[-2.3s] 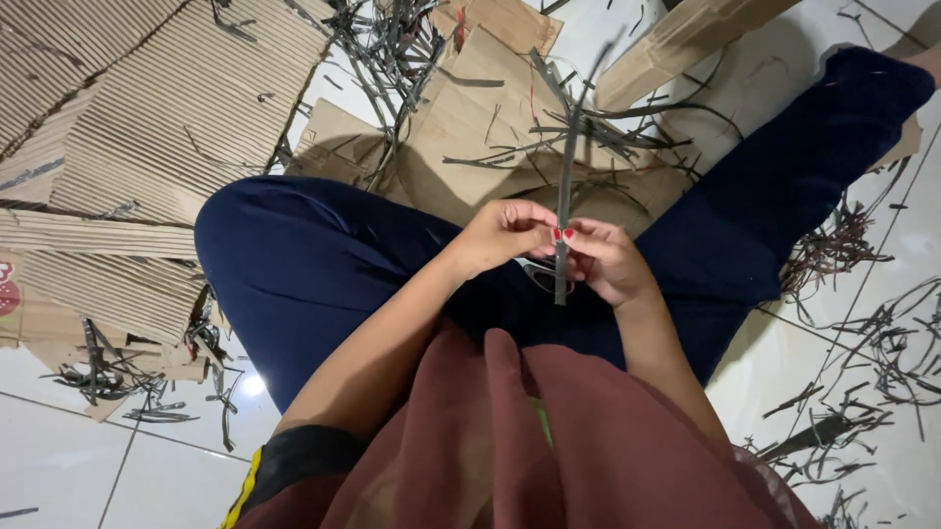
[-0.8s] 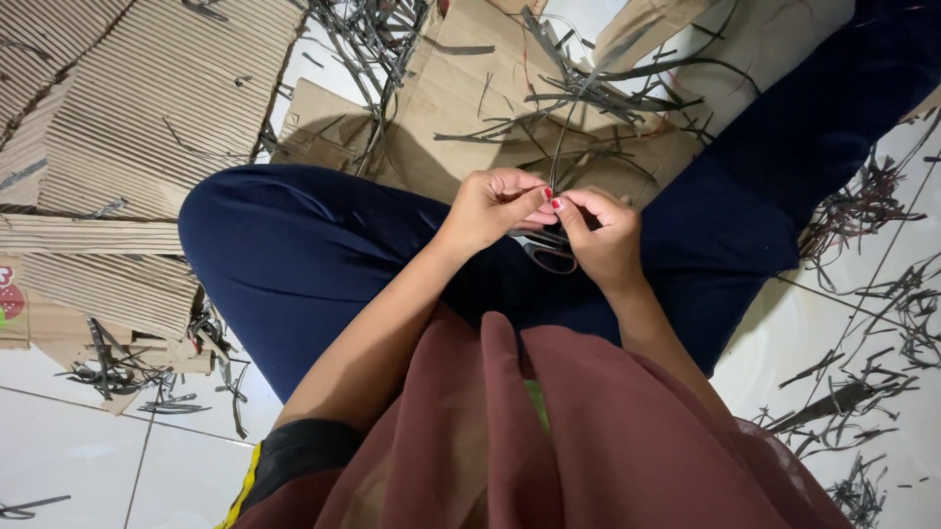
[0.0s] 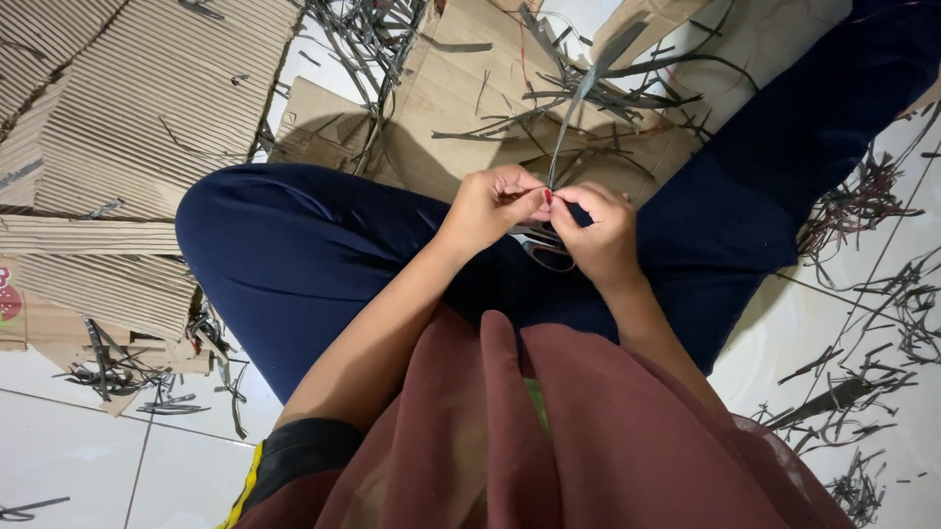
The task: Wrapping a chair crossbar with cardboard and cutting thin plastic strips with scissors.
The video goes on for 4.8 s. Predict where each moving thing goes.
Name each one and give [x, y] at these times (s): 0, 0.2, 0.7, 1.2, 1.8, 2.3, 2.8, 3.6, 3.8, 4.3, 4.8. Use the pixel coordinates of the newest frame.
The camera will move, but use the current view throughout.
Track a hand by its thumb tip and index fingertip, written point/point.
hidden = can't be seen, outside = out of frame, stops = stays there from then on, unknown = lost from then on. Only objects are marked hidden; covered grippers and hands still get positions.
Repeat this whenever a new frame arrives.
dark plastic strip, split into strands: [568, 121] [572, 121] [566, 116] [571, 136] [555, 167] [559, 166] [551, 172] [540, 159] [441, 128] [389, 87] [533, 153]
left hand: [544, 197]/[546, 191] [543, 195]/[545, 189] [545, 196]/[546, 194] [544, 202]/[549, 202] [544, 197]/[551, 178] [551, 207]/[551, 199] [549, 194]/[541, 193] [508, 140]/[507, 150] [424, 89]/[425, 108] [388, 89]/[397, 110] [538, 172]/[533, 157]
right hand: [553, 196]/[553, 196] [551, 196]/[553, 197] [560, 194]/[560, 186] [560, 190]/[558, 191] [558, 205]/[556, 206] [561, 197]/[562, 194] [554, 203]/[558, 199] [620, 157]/[622, 154] [600, 186]/[599, 183] [629, 175]/[634, 188] [549, 164]/[549, 162]

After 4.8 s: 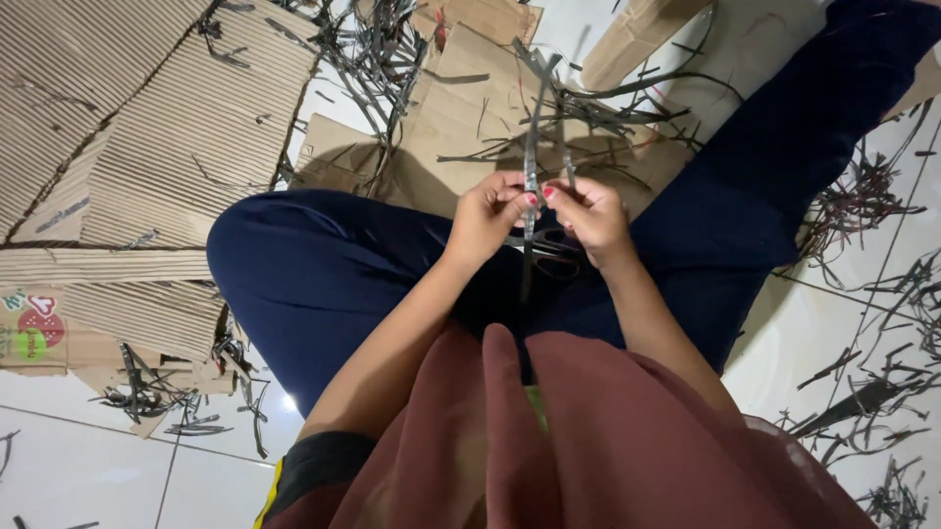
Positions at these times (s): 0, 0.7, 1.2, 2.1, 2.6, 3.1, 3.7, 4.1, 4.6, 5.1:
dark plastic strip, split into strands: [531, 179] [546, 186] [539, 189] [599, 165] [551, 173] [555, 181] [560, 181] [548, 181] [545, 200] [554, 182]
left hand: [536, 196]/[531, 182] [545, 206]/[538, 198] [536, 202]/[527, 202] [446, 133]/[450, 142] [533, 185]/[534, 180] [546, 199]/[540, 192] [548, 211]/[546, 194] [549, 211]/[540, 201] [551, 211]/[538, 204] [552, 206]/[550, 199]
right hand: [547, 189]/[547, 187] [549, 206]/[553, 195] [541, 209]/[548, 201] [592, 186]/[590, 193] [554, 202]/[552, 196] [546, 197]/[550, 193] [556, 208]/[560, 203] [554, 212]/[560, 207] [554, 223]/[554, 216] [562, 212]/[560, 204]

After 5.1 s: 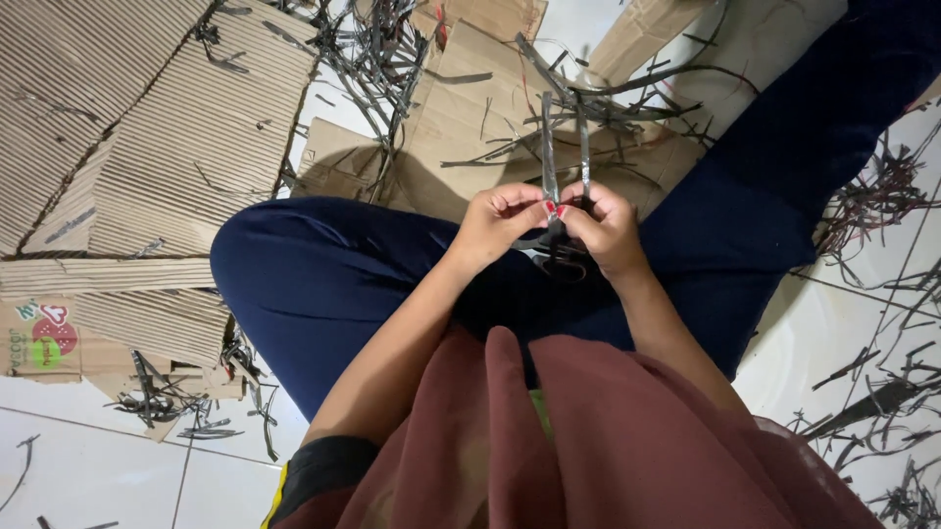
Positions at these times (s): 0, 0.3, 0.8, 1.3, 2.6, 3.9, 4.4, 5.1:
dark plastic strip, split into strands: [551, 184] [560, 191] [563, 196] [544, 203] [559, 189] [588, 204] [564, 169] [545, 162]
left hand: [550, 208]/[548, 201] [552, 223]/[551, 215] [547, 209]/[543, 199] [470, 152]/[479, 162] [539, 198]/[545, 194] [540, 213]/[549, 214] [516, 233]/[526, 225] [526, 181]/[528, 172]
right hand: [560, 213]/[558, 205] [560, 215]/[563, 205] [576, 201]/[574, 196] [609, 179]/[614, 181] [563, 199]/[567, 195] [634, 153]/[599, 185] [553, 180]/[563, 162] [540, 184]/[548, 195]

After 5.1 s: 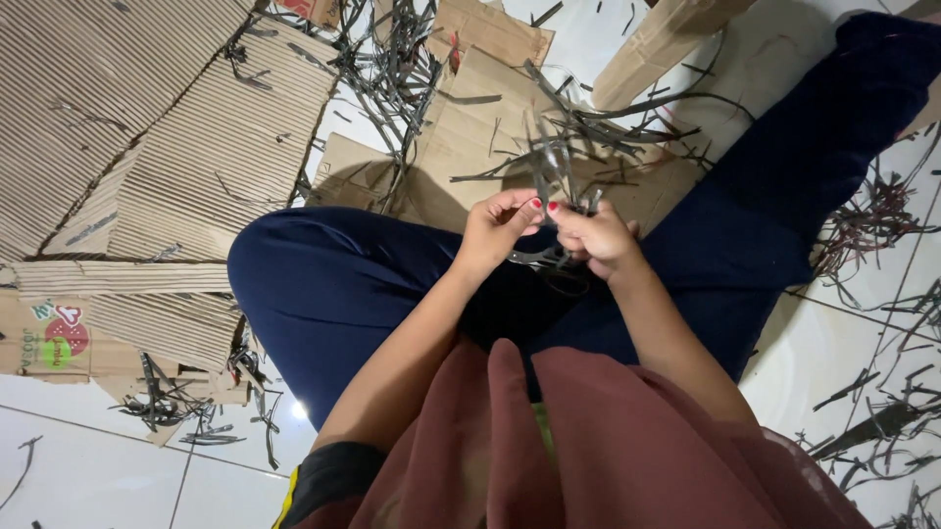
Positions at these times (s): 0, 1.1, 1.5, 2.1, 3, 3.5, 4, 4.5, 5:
dark plastic strip, split into strands: [556, 184] [557, 196] [558, 194] [559, 196] [566, 198] [576, 225] [703, 190] [570, 200] [573, 196]
left hand: [537, 202]/[539, 193] [546, 208]/[544, 207] [543, 205]/[544, 203] [544, 208]/[546, 204] [552, 212]/[552, 215] [476, 166]/[478, 170] [429, 148]/[434, 148] [555, 223]/[553, 219] [547, 217]/[552, 214]
right hand: [551, 205]/[558, 216] [548, 212]/[556, 222] [546, 215]/[551, 205] [563, 218]/[560, 214] [555, 206]/[575, 244] [598, 188]/[583, 195] [701, 173]/[707, 185] [552, 209]/[563, 199] [552, 210]/[565, 211]

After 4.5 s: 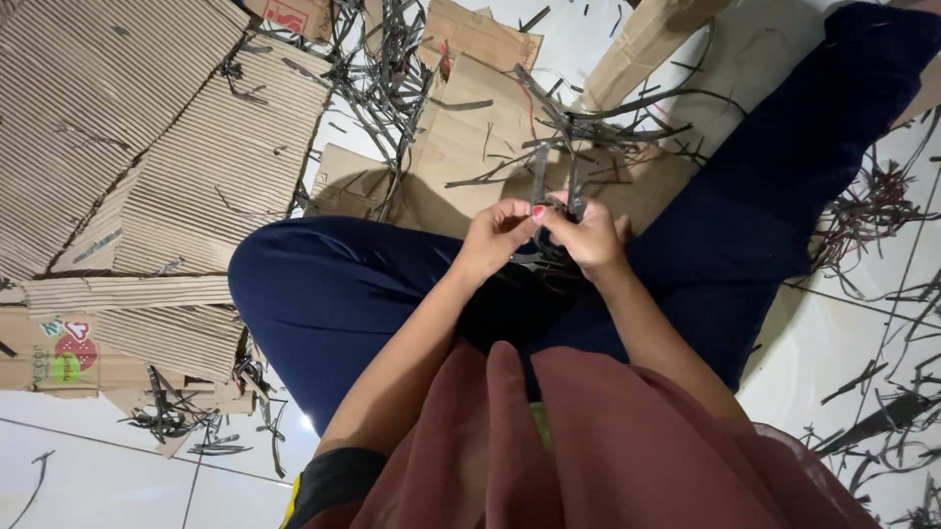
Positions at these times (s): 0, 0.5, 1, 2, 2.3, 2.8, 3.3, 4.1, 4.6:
dark plastic strip, split into strands: [556, 198] [559, 194] [553, 210] [575, 203] [596, 212] [663, 192] [559, 200] [552, 195] [574, 196]
left hand: [542, 222]/[539, 217] [534, 216]/[538, 213] [535, 221]/[531, 210] [502, 195]/[501, 196] [467, 178]/[473, 181] [455, 171]/[463, 177] [522, 208]/[522, 207] [517, 196]/[528, 206] [456, 163]/[460, 176]
right hand: [538, 208]/[549, 197] [538, 209]/[551, 209] [535, 232]/[551, 225] [553, 221]/[559, 229] [594, 170]/[601, 210] [714, 151]/[693, 181] [515, 208]/[530, 201] [544, 207]/[556, 221] [550, 213]/[571, 238]

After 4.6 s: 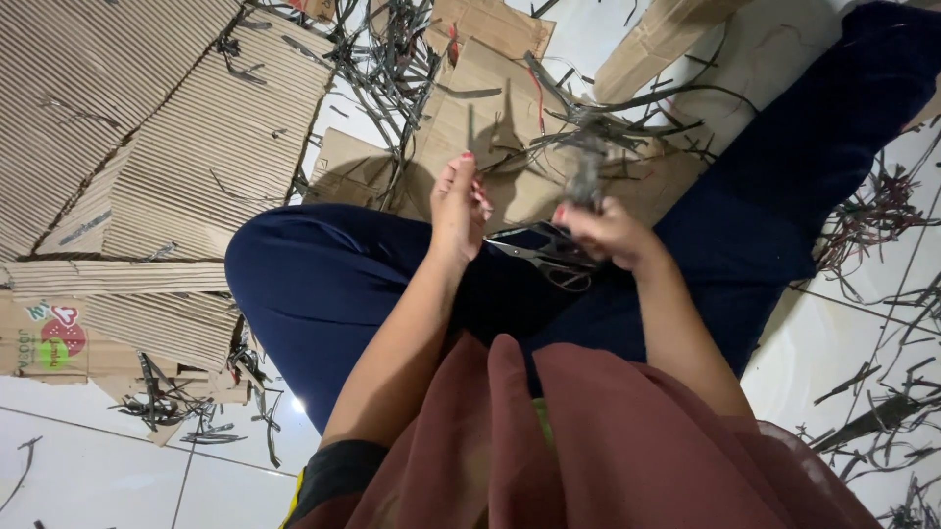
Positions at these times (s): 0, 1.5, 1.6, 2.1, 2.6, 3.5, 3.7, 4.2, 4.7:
dark plastic strip, split into strands: [584, 191] [566, 198] [568, 196] [571, 196] [577, 191] [573, 199] [573, 199] [611, 198] [625, 227]
left hand: [466, 152]/[470, 166] [542, 196]/[537, 196] [543, 198]/[538, 198] [544, 197]/[538, 195] [550, 214]/[547, 206] [544, 208]/[541, 207] [544, 212]/[540, 210] [504, 180]/[511, 188] [489, 172]/[488, 173]
right hand: [559, 207]/[578, 234] [541, 210]/[553, 204] [539, 211]/[551, 205] [547, 209]/[555, 205] [544, 208]/[562, 199] [548, 215]/[561, 207] [549, 217]/[561, 208] [607, 181]/[604, 176] [643, 221]/[643, 241]

